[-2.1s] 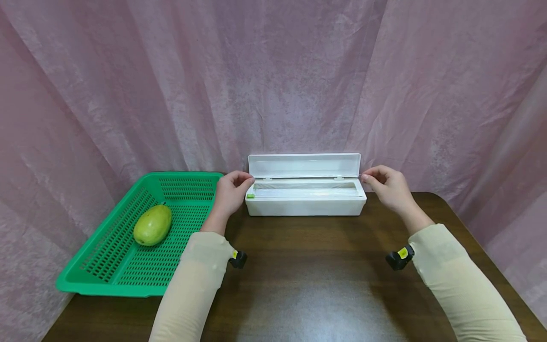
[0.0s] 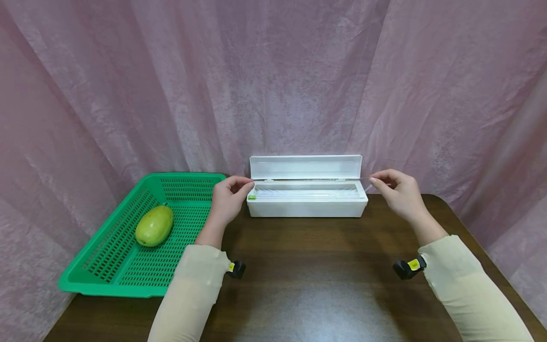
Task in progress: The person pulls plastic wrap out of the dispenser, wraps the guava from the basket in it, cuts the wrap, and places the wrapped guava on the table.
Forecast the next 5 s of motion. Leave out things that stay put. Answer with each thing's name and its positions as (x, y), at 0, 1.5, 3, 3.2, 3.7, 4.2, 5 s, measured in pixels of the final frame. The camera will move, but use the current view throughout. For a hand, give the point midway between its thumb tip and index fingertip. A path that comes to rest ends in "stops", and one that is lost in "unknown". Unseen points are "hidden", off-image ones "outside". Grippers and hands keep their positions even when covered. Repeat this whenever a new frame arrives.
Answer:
right hand: (367, 179) (373, 184) (375, 181) (376, 179) (379, 176) (380, 174) (385, 173)

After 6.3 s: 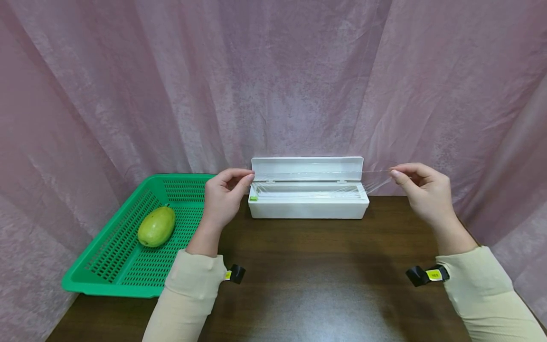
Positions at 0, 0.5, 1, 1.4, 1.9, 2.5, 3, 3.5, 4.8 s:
left hand: (251, 175) (250, 174) (249, 172) (249, 171) (248, 171) (247, 170) (246, 169) (246, 168) (241, 168)
right hand: (390, 172) (393, 171) (395, 169) (396, 168) (398, 167) (401, 166) (403, 166) (407, 164) (414, 161)

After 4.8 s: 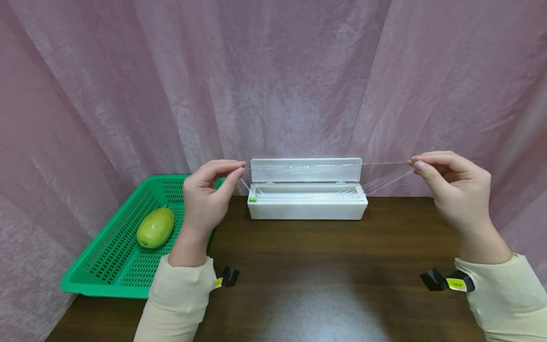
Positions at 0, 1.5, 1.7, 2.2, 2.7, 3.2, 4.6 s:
clear plastic wrap: (320, 179) (323, 197) (321, 202) (318, 210) (319, 218) (318, 223) (310, 231)
left hand: (241, 170) (247, 194) (245, 197) (243, 209) (249, 216) (250, 224) (250, 245)
right hand: (412, 164) (414, 191) (413, 196) (408, 209) (407, 220) (403, 227) (385, 256)

